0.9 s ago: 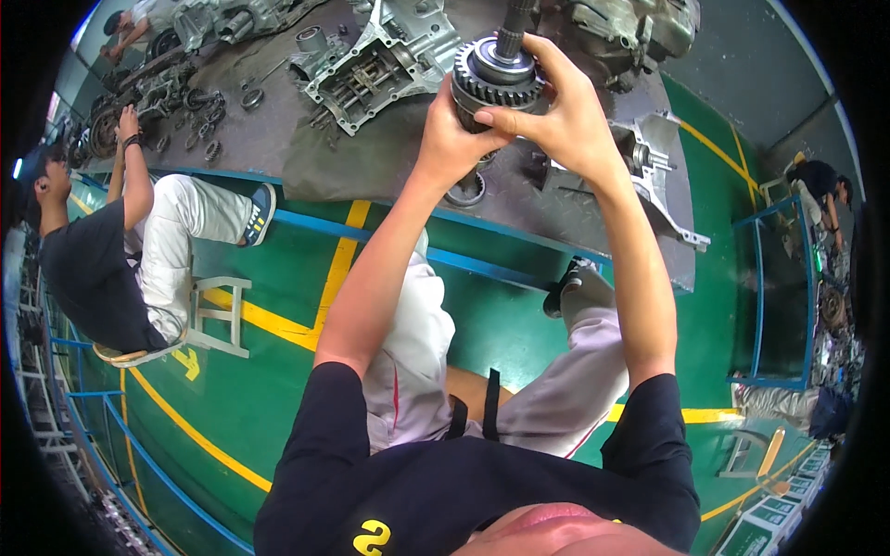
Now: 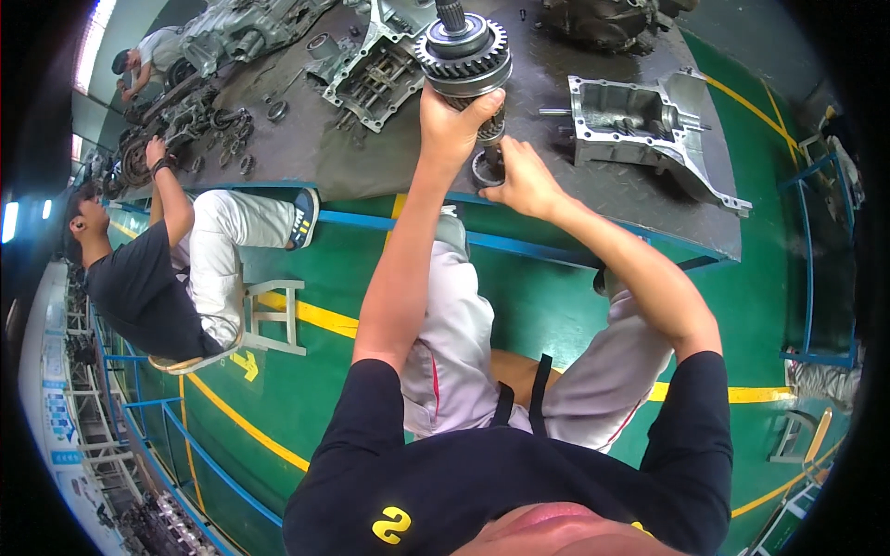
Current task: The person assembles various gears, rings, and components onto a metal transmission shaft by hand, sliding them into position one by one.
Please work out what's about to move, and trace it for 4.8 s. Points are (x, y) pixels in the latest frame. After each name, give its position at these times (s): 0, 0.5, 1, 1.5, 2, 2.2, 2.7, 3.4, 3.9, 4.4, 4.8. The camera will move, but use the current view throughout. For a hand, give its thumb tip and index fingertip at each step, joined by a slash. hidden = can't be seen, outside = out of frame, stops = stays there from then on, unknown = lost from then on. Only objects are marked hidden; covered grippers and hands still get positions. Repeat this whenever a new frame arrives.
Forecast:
metal transmission shaft with gears: (466, 67) (450, 69) (453, 75) (477, 82) (464, 80) (458, 80) (457, 79) (447, 79) (465, 82) (492, 86) (474, 73)
steel ring: (488, 168) (489, 130) (495, 126) (506, 136) (500, 139) (497, 139) (493, 131) (486, 126) (501, 132) (519, 132) (512, 121)
left hand: (503, 95)/(479, 67) (479, 90)/(474, 66) (490, 107)/(473, 68) (516, 117)/(496, 76) (493, 104)/(478, 75) (491, 108)/(480, 76) (489, 100)/(471, 73) (479, 98)/(466, 77) (498, 99)/(479, 69) (530, 115)/(513, 71) (506, 91)/(486, 61)
right hand: (486, 193)/(492, 144) (470, 156)/(485, 87) (464, 152)/(488, 80) (478, 152)/(509, 88) (481, 161)/(505, 93) (479, 163)/(502, 96) (465, 150)/(503, 87) (463, 147)/(498, 85) (468, 140)/(506, 87) (487, 133)/(525, 79) (478, 126)/(514, 71)

